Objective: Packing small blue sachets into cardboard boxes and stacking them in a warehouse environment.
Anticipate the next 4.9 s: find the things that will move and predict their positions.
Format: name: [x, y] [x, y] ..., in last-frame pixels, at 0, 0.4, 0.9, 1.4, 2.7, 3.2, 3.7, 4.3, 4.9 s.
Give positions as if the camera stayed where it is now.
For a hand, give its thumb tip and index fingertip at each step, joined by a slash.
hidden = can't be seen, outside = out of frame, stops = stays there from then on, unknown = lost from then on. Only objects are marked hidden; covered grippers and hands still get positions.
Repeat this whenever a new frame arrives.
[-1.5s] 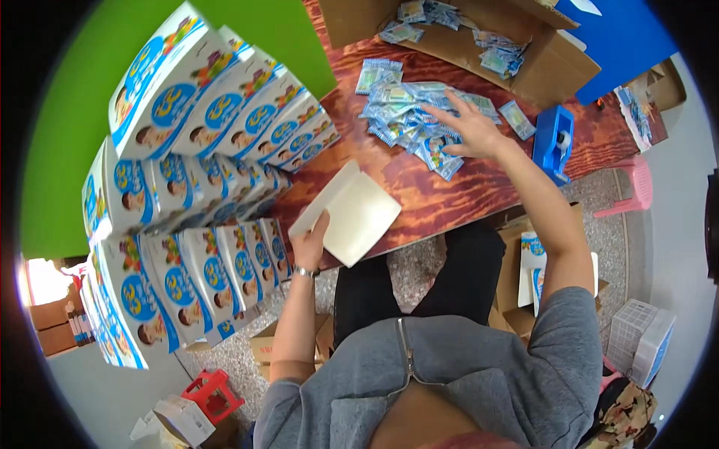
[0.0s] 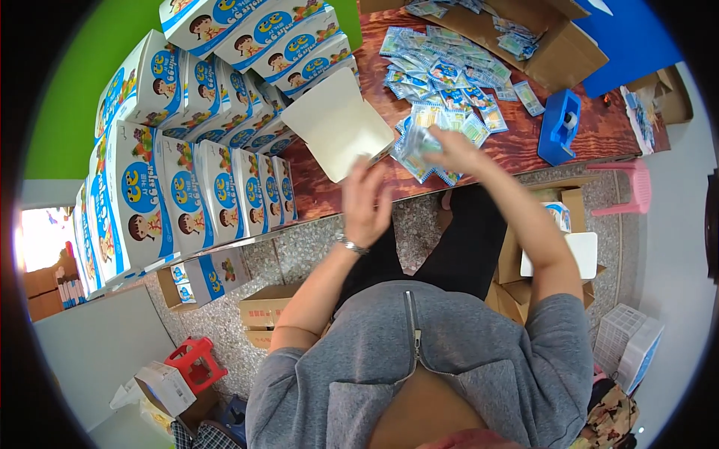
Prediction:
stack of blue sachets: [418, 139] [430, 142] [438, 119] [404, 110] [418, 181] stops
left hand: [384, 189]/[380, 164] [407, 202]/[409, 177] [409, 209]/[413, 187] [408, 211]/[412, 186] [411, 188]/[408, 176] stops
right hand: [425, 157]/[428, 137] [438, 160]/[440, 135] [431, 121]/[456, 103] [402, 125]/[418, 100] [454, 118]/[475, 100] [413, 129]/[431, 112] [438, 140]/[434, 124] [417, 129]/[399, 111] [442, 137]/[440, 120]

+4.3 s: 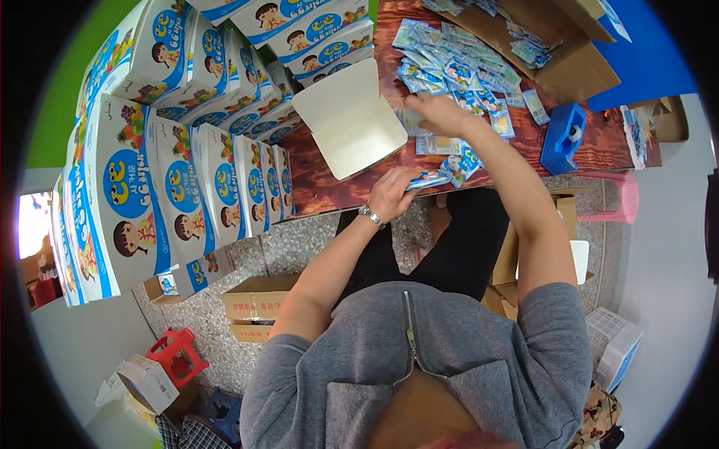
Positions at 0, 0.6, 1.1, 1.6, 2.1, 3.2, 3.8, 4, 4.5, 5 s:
stack of blue sachets: [427, 181] [429, 180] [426, 182] [414, 191] [420, 179] [422, 175] [428, 178] [433, 180] stops
left hand: [417, 188]/[417, 175] [416, 188]/[417, 175] [412, 191]/[414, 178] [399, 202]/[402, 186] [405, 196]/[416, 168] [406, 195]/[415, 170] [408, 198]/[423, 175] [411, 200]/[428, 177] [412, 200]/[431, 178] [415, 198]/[435, 176]
right hand: [426, 127]/[409, 107] [452, 138]/[452, 120] [470, 137]/[467, 111] [413, 175]/[403, 150] [448, 160]/[437, 149] [472, 157]/[463, 143] [453, 140]/[454, 91] [451, 152]/[451, 110] [451, 150]/[454, 128] [451, 139]/[465, 97]

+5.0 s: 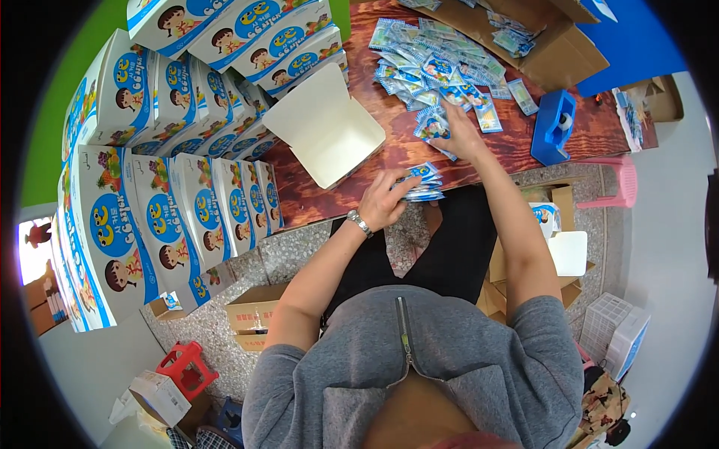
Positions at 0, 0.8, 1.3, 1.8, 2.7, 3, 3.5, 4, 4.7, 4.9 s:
white and blue cardboard box: [334, 135] [334, 135] [334, 135] [327, 140] [322, 145] stops
stack of blue sachets: [422, 182] [420, 171] [413, 171] [336, 123] [326, 152] stops
stack of blue sachets: hidden hidden hidden hidden hidden hidden [403, 127] [398, 130] [452, 118] [415, 129]
left hand: [401, 202]/[419, 179] [411, 193]/[406, 153] [412, 189]/[404, 138] [341, 192]/[344, 183] [335, 193]/[341, 182] [346, 196]/[350, 183] [407, 197]/[407, 173] [394, 213]/[396, 199] stops
right hand: [435, 138]/[445, 94] [423, 157]/[415, 137] [419, 189]/[406, 144] [338, 156]/[352, 99] [408, 112]/[395, 84] [436, 168]/[424, 154] [413, 131]/[411, 114] [407, 139]/[401, 116] [447, 128]/[469, 115] [430, 136]/[425, 93]

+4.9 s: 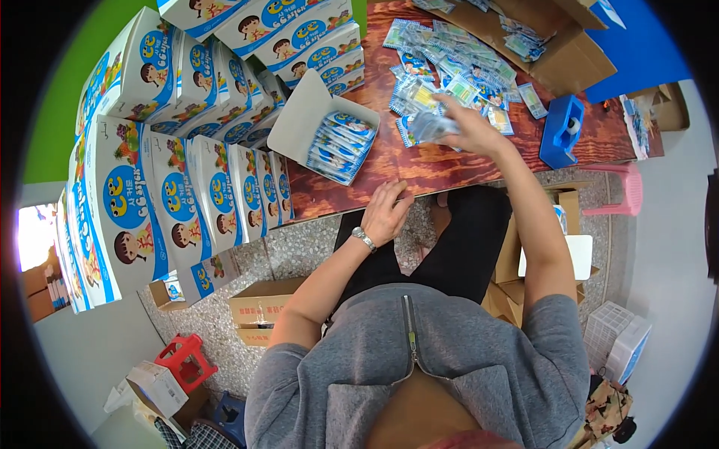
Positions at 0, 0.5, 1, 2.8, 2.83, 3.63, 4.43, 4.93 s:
stack of blue sachets: [429, 127] [417, 157] [425, 169] [433, 179] stops
left hand: [405, 209]/[409, 199] [424, 168]/[394, 129] [418, 177]/[416, 160] [415, 195]/[421, 173] [415, 194]/[421, 173] [413, 194]/[418, 173] [410, 188]/[415, 172] [414, 191]/[421, 175]
right hand: [444, 135]/[440, 93] [436, 161]/[426, 139] [430, 131]/[427, 118] [425, 103]/[408, 89] [426, 103]/[408, 89] [460, 112]/[451, 95] [439, 163]/[424, 129] [433, 166]/[432, 137]

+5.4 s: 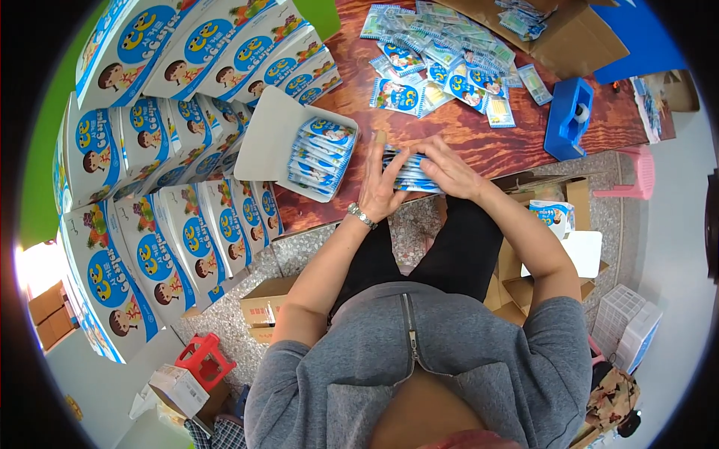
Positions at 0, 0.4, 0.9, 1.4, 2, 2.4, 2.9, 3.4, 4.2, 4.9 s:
white and blue cardboard box: [312, 150] [312, 150] [312, 150] [312, 150] [312, 150] [312, 150] [312, 150] [312, 150] [312, 150] [331, 137]
stack of blue sachets: [413, 171] [420, 167] [418, 174] [423, 173] [424, 175] [424, 175] [424, 174] [418, 162] [412, 155] [336, 131]
left hand: [405, 188]/[410, 160] [405, 188]/[413, 162] [402, 200]/[414, 171] [408, 198]/[419, 170] [408, 201]/[419, 172] [408, 201]/[420, 172] [410, 196]/[419, 167] [416, 186]/[404, 146] [422, 180]/[391, 119] [362, 191]/[365, 182]
right hand: [422, 163]/[412, 150] [480, 87]/[486, 68] [481, 76]/[487, 67] [499, 94]/[516, 94] [398, 104]/[402, 82] [434, 115]/[428, 90] [427, 134]/[419, 104] [419, 140]/[413, 118] [425, 191]/[400, 130] [346, 166]/[342, 90]

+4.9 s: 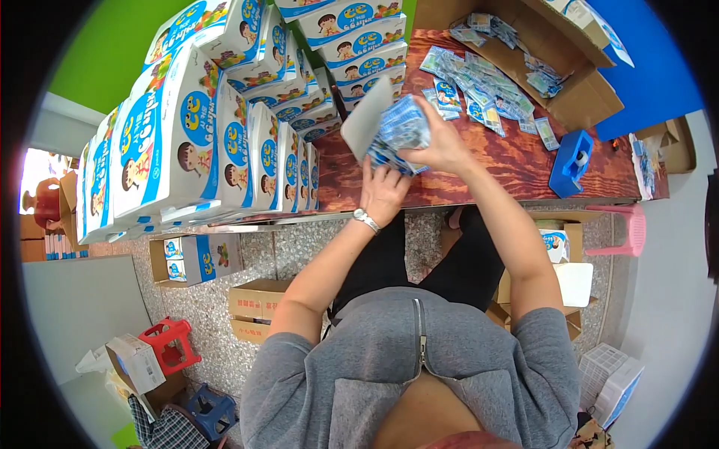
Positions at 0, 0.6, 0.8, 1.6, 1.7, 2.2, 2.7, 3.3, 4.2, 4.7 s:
white and blue cardboard box: [390, 135] [399, 133] [399, 136] [406, 134] [412, 136] [426, 156] [423, 160] [419, 171] [423, 179] [422, 187]
stack of blue sachets: [403, 126] [394, 137] [392, 138] [412, 139] [417, 136] [429, 160] [428, 167] [422, 177] hidden hidden
left hand: [402, 187]/[407, 180] [405, 190]/[396, 165] [406, 189]/[398, 160] [436, 169]/[424, 136] [448, 166]/[432, 136] [448, 195]/[448, 162] [440, 220]/[460, 184] [422, 223]/[448, 189] [420, 216]/[437, 196] [406, 203]/[396, 158]
right hand: [404, 155]/[416, 97] [396, 158]/[395, 118] [394, 164]/[394, 120] [434, 134]/[425, 110] [444, 133]/[430, 113] [456, 169]/[452, 146] [464, 181]/[455, 172] [397, 132]/[380, 148] [412, 171]/[389, 167] [418, 202]/[394, 181]

